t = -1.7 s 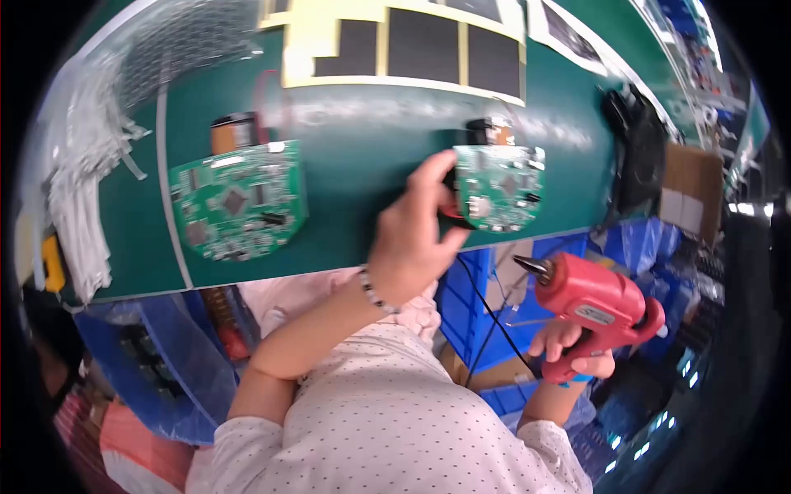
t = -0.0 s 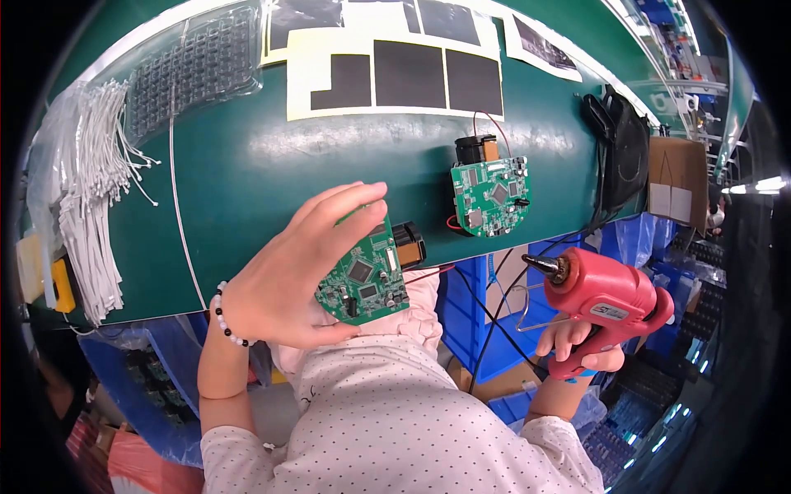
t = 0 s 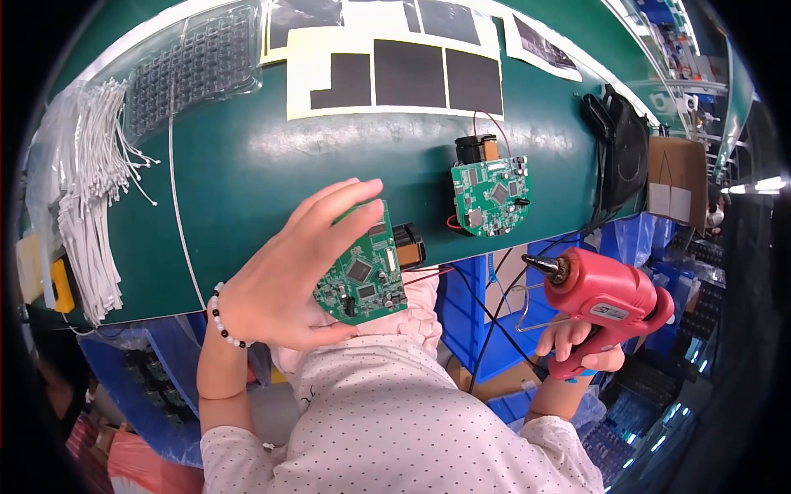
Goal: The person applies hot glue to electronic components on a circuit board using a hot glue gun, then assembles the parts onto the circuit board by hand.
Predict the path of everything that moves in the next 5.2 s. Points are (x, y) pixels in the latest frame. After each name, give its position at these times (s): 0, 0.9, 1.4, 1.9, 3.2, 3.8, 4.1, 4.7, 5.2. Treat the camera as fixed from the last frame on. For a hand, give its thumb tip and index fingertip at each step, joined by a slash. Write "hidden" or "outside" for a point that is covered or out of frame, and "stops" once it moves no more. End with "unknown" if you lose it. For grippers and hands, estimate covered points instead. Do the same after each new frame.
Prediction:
red hot glue gun: (606, 294) (516, 250) (513, 232) (505, 227) (508, 231) (513, 225) (510, 225) (519, 222) (520, 228)
green circuit board on black lens module: (360, 268) (386, 259) (387, 259) hidden hidden (386, 262) stops
left hand: (356, 326)/(384, 202) (377, 302)/(293, 199) (378, 300)/(294, 194) unknown
right hand: (588, 365)/(574, 338) (539, 359)/(509, 282) (541, 353)/(509, 275) (530, 347)/(507, 264) (533, 340)/(507, 276) (537, 346)/(517, 271) (533, 346)/(511, 269) (542, 341)/(523, 264) (539, 346)/(524, 261)

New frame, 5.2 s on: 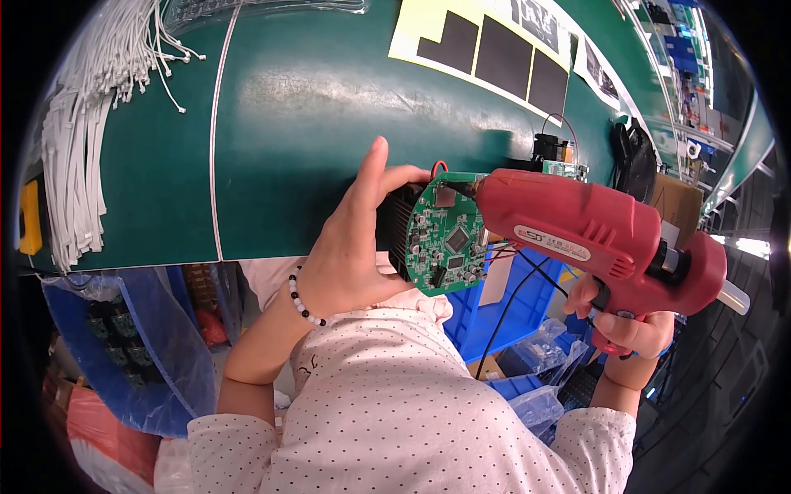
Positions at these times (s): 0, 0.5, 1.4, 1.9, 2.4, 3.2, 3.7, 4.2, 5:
right hand: (600, 329)/(588, 257) (602, 327)/(592, 256) (604, 319)/(595, 245) (610, 319)/(603, 247) (611, 318)/(603, 252) (609, 322)/(605, 247) (610, 322)/(607, 250) (616, 322)/(613, 251) (609, 316)/(610, 244)

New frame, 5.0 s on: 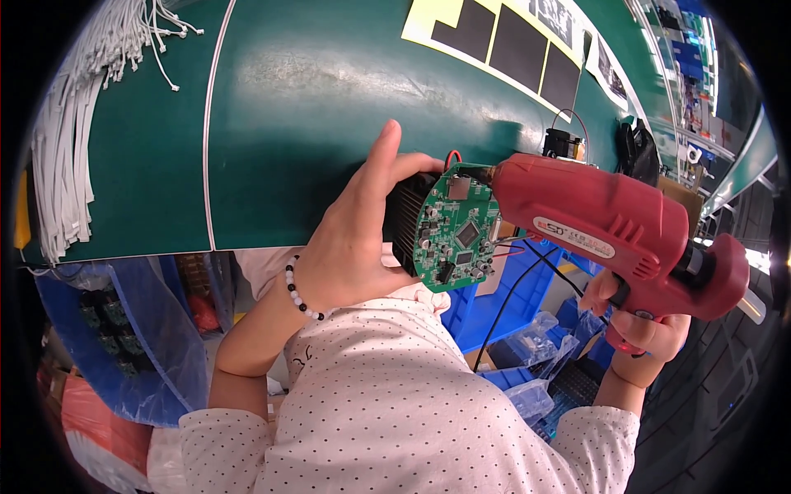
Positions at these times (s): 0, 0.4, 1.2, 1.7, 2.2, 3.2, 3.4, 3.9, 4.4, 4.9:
red hot glue gun: (615, 220) (616, 220) (617, 221) (622, 228) (612, 237) (585, 235) (586, 236) (587, 234) (588, 237) (603, 230)
left hand: (437, 263)/(398, 110) (439, 263)/(398, 111) (438, 264)/(396, 111) (441, 264)/(394, 112) (435, 265)/(398, 120) (428, 264)/(385, 121) (429, 262)/(387, 120) (424, 267)/(383, 124) (424, 279)/(385, 125) unknown

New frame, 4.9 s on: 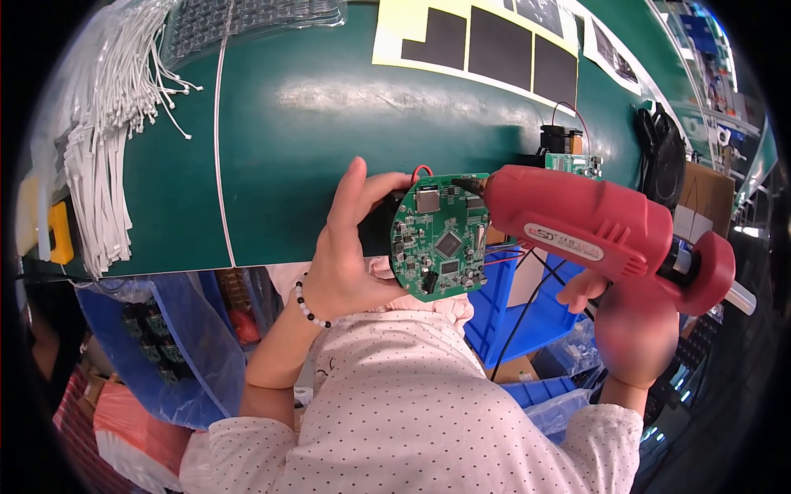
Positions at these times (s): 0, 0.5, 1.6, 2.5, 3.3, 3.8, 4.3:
red hot glue gun: (602, 226) (600, 249) (628, 281) (698, 301) (651, 128) (645, 110) (653, 103)
green circuit board on black lens module: (440, 234) (438, 233) (440, 240) (407, 182) (345, 190) stops
right hand: (606, 332)/(595, 269) (602, 347)/(583, 305) (608, 362)/(600, 335) (647, 355)/(665, 315) (630, 152)/(633, 125) (624, 134)/(624, 113) (634, 128)/(632, 107)

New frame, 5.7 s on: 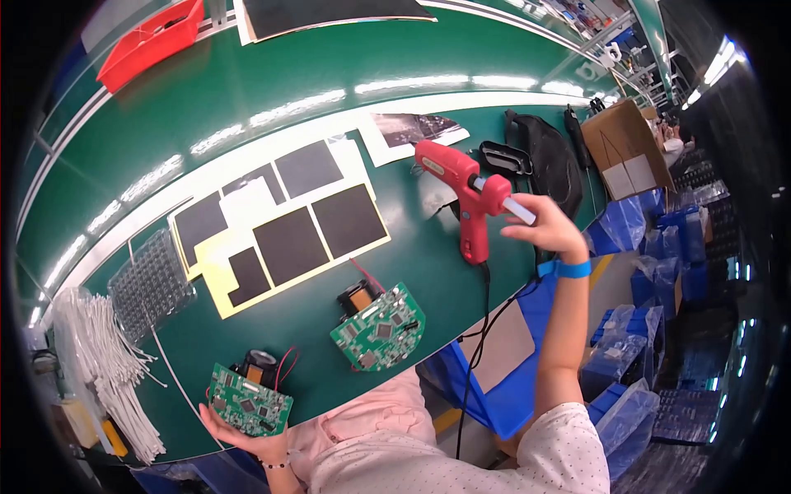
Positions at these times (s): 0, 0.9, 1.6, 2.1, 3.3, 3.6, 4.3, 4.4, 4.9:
green circuit board on black lens module: (250, 400) (246, 406) (248, 408) (247, 404) (268, 385) (270, 382) (244, 423) (240, 398) (252, 397)
left hand: (273, 401)/(196, 406) (265, 406)/(199, 409) (273, 403)/(201, 409) (270, 401)/(199, 408) (307, 398)/(208, 388) (309, 396)/(208, 389) (289, 405)/(192, 431) (288, 394)/(192, 422) (303, 429)/(207, 431)
right hand: (503, 232)/(495, 202) (446, 144)/(433, 128) (452, 143)/(437, 130) (452, 142)/(435, 126) (534, 348)/(541, 317) (354, 467)/(337, 464) (345, 448)/(322, 452) (343, 445)/(321, 448) (305, 420)/(299, 400)

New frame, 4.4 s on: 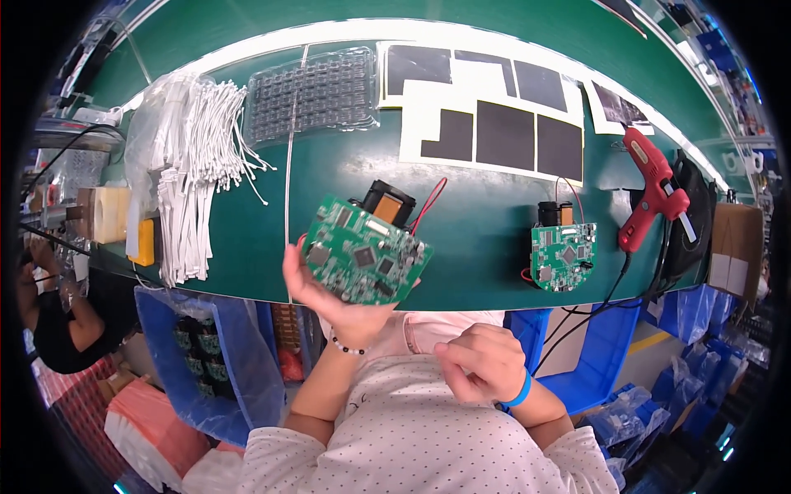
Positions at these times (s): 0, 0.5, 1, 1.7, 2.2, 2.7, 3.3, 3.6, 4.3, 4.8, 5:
green circuit board on black lens module: (366, 252) (368, 259) (380, 261) (388, 268) stops
left hand: (414, 273)/(289, 252) (404, 319)/(287, 274) (342, 216)/(351, 191) (358, 236)/(356, 227) (361, 232)/(358, 227) stops
right hand: (446, 353)/(435, 345) (423, 308)/(436, 283) (416, 220)/(407, 196) (407, 232)/(408, 221) (405, 235)/(414, 230) (413, 236)/(415, 227) stops

